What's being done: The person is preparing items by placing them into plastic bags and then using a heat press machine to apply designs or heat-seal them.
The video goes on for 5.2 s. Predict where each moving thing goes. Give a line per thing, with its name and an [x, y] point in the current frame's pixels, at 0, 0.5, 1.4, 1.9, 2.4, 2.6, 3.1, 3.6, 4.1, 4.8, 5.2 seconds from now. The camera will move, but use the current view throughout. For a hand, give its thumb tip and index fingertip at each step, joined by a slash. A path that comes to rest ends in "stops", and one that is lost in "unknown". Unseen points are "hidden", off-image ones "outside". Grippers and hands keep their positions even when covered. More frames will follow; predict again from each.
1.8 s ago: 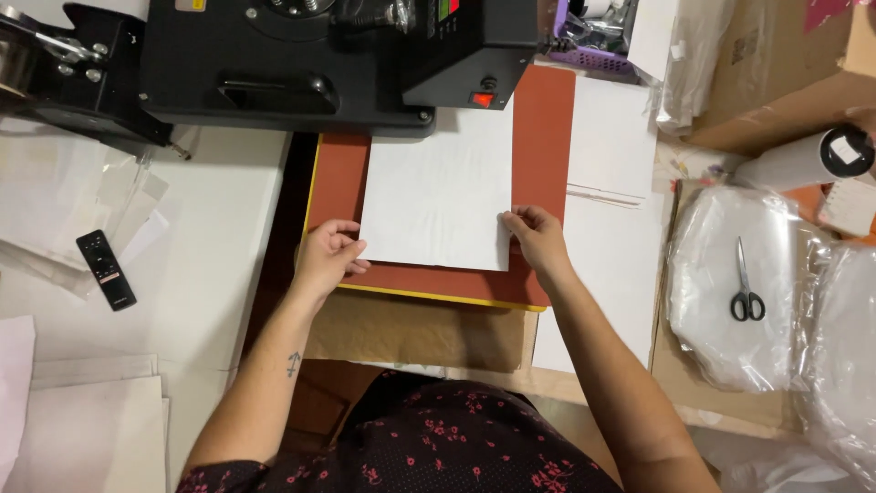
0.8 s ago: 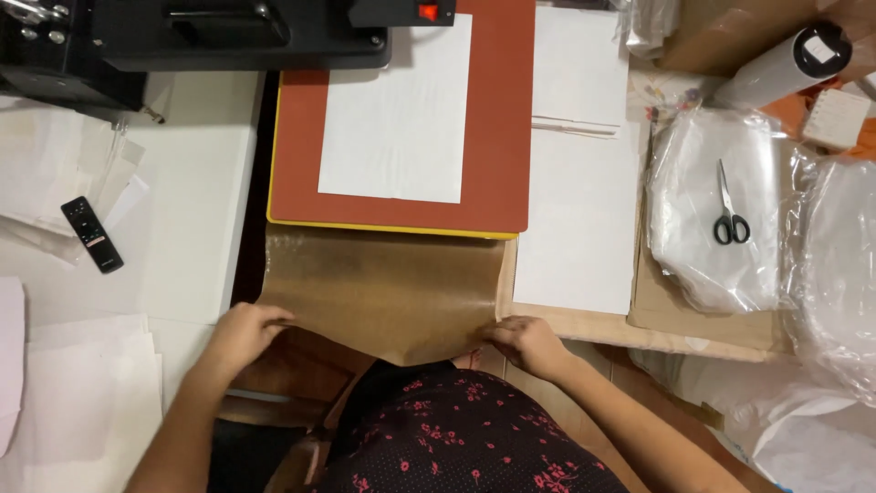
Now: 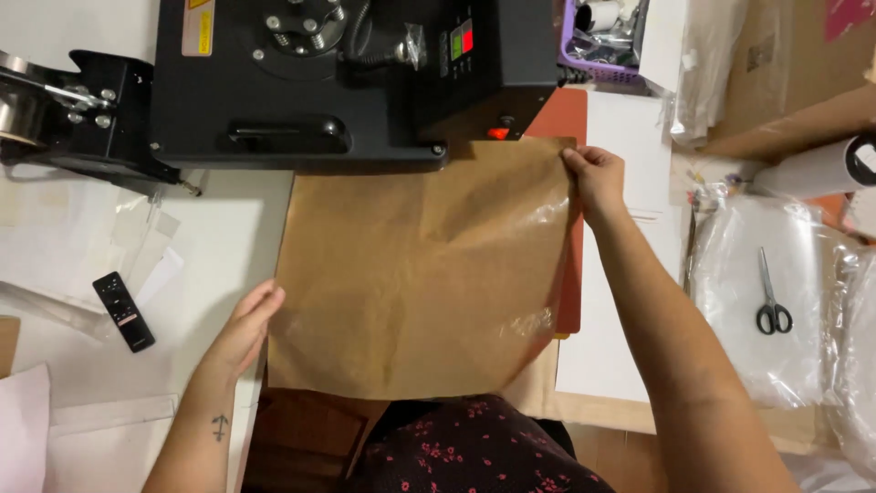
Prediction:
brown teflon sheet: [422, 267] [444, 243] [592, 308] stops
black swing-away heat press head: [304, 62] [304, 62] [317, 53] [324, 52] [345, 152] [406, 178] [446, 185] [457, 190] [450, 197] [443, 202] [433, 191]
left hand: [280, 289]/[273, 283] [315, 299]/[309, 298] [314, 309]/[306, 305] [249, 346]/[250, 346] [180, 213]/[154, 199] [275, 161]/[217, 131] [339, 170]/[304, 108] [337, 176]/[314, 109] [338, 180]/[324, 115] [337, 182]/[322, 119] [330, 171]/[309, 116]
right hand: [568, 152]/[568, 152] [581, 88]/[583, 84] [238, 167]/[240, 118] [237, 156]/[278, 147] [399, 275]/[426, 251] [522, 280]/[526, 245] unknown

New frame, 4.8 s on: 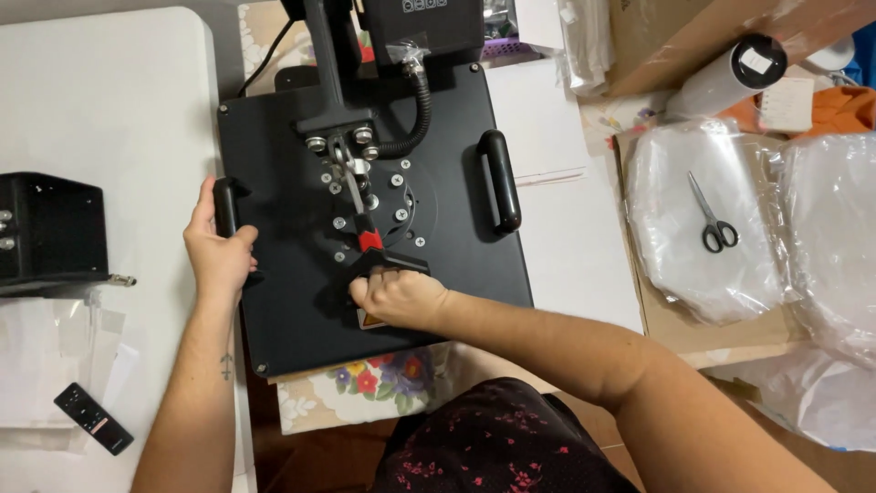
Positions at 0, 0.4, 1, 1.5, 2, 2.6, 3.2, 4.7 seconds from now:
black swing-away heat press head: [372, 216] [366, 210] [422, 216] stops
black-handled scissors: [710, 219] [710, 219] [710, 219] [720, 215] [741, 210] [866, 230] stops
folded stack of clear plastic bags: [705, 219] [705, 219] [705, 219] [705, 219] [701, 213] [708, 211] [715, 218] [681, 222]
left hand: [246, 233]/[211, 177] [241, 222]/[202, 176] [688, 308]/[696, 288] [752, 291]/[725, 279] [701, 263]/[673, 234] [696, 280]/[661, 234] [697, 279]/[658, 235] [679, 297]/[657, 262]
right hand: [369, 286]/[375, 289] [379, 324]/[368, 300] [760, 268]/[768, 244] [723, 242]/[741, 224] [754, 226]/[756, 223] [738, 321]/[735, 269] [741, 325]/[744, 330] [730, 209]/[734, 210]

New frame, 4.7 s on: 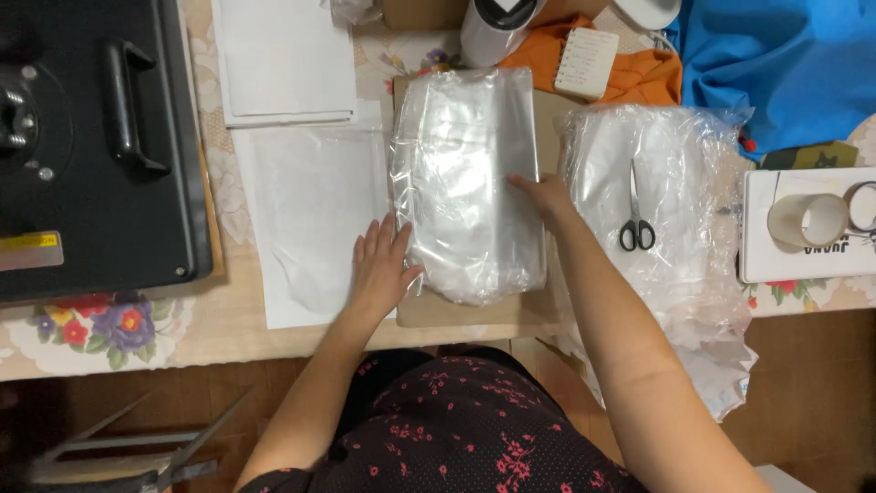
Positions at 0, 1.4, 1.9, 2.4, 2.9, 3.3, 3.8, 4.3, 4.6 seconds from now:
folded stack of clear plastic bags: [468, 185] [397, 215] [380, 211] [360, 210] [361, 207] [365, 205] [356, 201] [358, 207] [360, 209]
clear plastic bag: hidden hidden hidden [363, 213] [464, 211] [492, 204] stops
left hand: [420, 264]/[407, 224] [316, 228]/[336, 232] [328, 237]/[329, 235] [304, 237]/[303, 235] [320, 238]/[306, 233] [322, 240]/[308, 234] [304, 243]/[292, 234] [314, 236]/[301, 229] [311, 235]/[301, 229]
right hand: [510, 176]/[527, 178] [438, 211]/[450, 210] [421, 209]/[437, 193] [344, 298]/[346, 265] [467, 254]/[475, 247] [555, 252]/[545, 259] [545, 276]/[547, 275] [539, 281]/[547, 282] [489, 277]/[490, 270]

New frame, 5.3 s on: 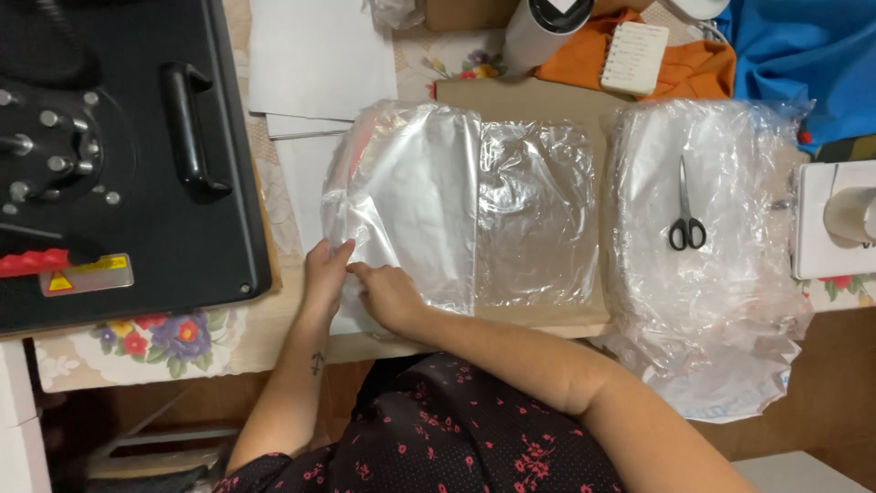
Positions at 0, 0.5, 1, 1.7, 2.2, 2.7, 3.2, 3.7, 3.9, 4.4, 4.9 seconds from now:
clear plastic bag: hidden hidden hidden hidden hidden hidden [405, 220] [406, 222] [405, 218] [535, 219] [532, 210]
left hand: [353, 242]/[347, 241] [362, 231]/[338, 232] [354, 246]/[355, 213] [367, 285]/[379, 257] [375, 282]/[376, 274] [392, 258]/[394, 261] [404, 289]/[416, 264] [395, 290]/[404, 265] [400, 265]/[394, 235] [479, 289]/[498, 247] [495, 297]/[514, 256]
right hand: [361, 298]/[353, 269] [399, 279]/[400, 261] [399, 280]/[406, 265] [397, 296]/[388, 282] [387, 278]/[388, 271] [405, 289]/[405, 267] [412, 299]/[417, 281] [407, 282]/[416, 274] [426, 264]/[428, 263] [566, 281]/[564, 281] [578, 256]/[608, 242]

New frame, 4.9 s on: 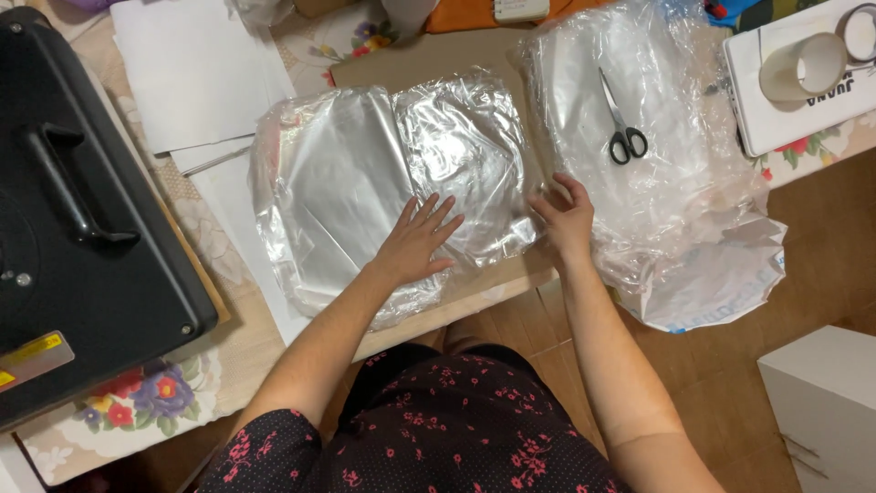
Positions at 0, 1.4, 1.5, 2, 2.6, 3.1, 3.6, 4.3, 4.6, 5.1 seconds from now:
folded stack of clear plastic bags: [339, 205] [351, 194] [353, 190] [353, 191] [354, 199] [357, 197] [356, 197] [287, 215] [274, 221] [332, 213]
clear plastic bag: [468, 167] [467, 172] [472, 168] [473, 173] [485, 172] [476, 163] [447, 169] [447, 169] [447, 169] [453, 161]
left hand: [456, 264]/[463, 218] [422, 175]/[414, 184] [424, 177]/[417, 183] [417, 171]/[422, 168] [319, 241]/[262, 224] [313, 222]/[271, 197] [419, 195]/[397, 182] [287, 223]/[281, 203] [273, 234]/[264, 222] [378, 182]/[360, 163]
right hand: [524, 199]/[553, 176] [525, 135]/[530, 143] [521, 140]/[531, 141] [542, 194]/[553, 185] [414, 138]/[412, 101] [423, 143]/[422, 118] [406, 133]/[418, 149] [360, 215]/[368, 168] [347, 198]/[367, 149] [404, 187]/[398, 196]

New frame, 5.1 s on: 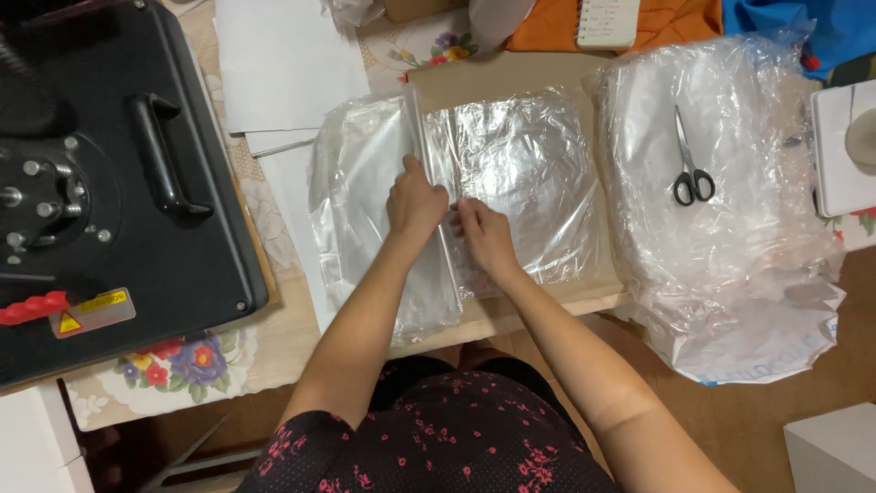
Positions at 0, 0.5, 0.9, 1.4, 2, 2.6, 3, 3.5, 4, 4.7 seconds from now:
folded stack of clear plastic bags: [383, 216] [402, 207] stops
clear plastic bag: hidden hidden hidden [398, 215] [526, 191] [528, 192] [529, 187] [528, 188] [532, 194] [532, 194]
left hand: [435, 193]/[419, 172] [458, 201]/[439, 177] [393, 292]/[383, 237] [399, 268]/[396, 264] [447, 259]/[448, 234] [508, 274]/[517, 223] [514, 280]/[520, 219] [516, 280]/[522, 218] [472, 280]/[475, 238] [400, 285]/[401, 282]
right hand: [458, 201]/[449, 208] [480, 279]/[488, 264] [396, 291]/[396, 236] [399, 295]/[403, 268] [558, 247]/[545, 237] [578, 250]/[604, 251] [597, 270]/[594, 270] [592, 267]/[610, 267] [516, 276]/[523, 275] [404, 271]/[433, 220]

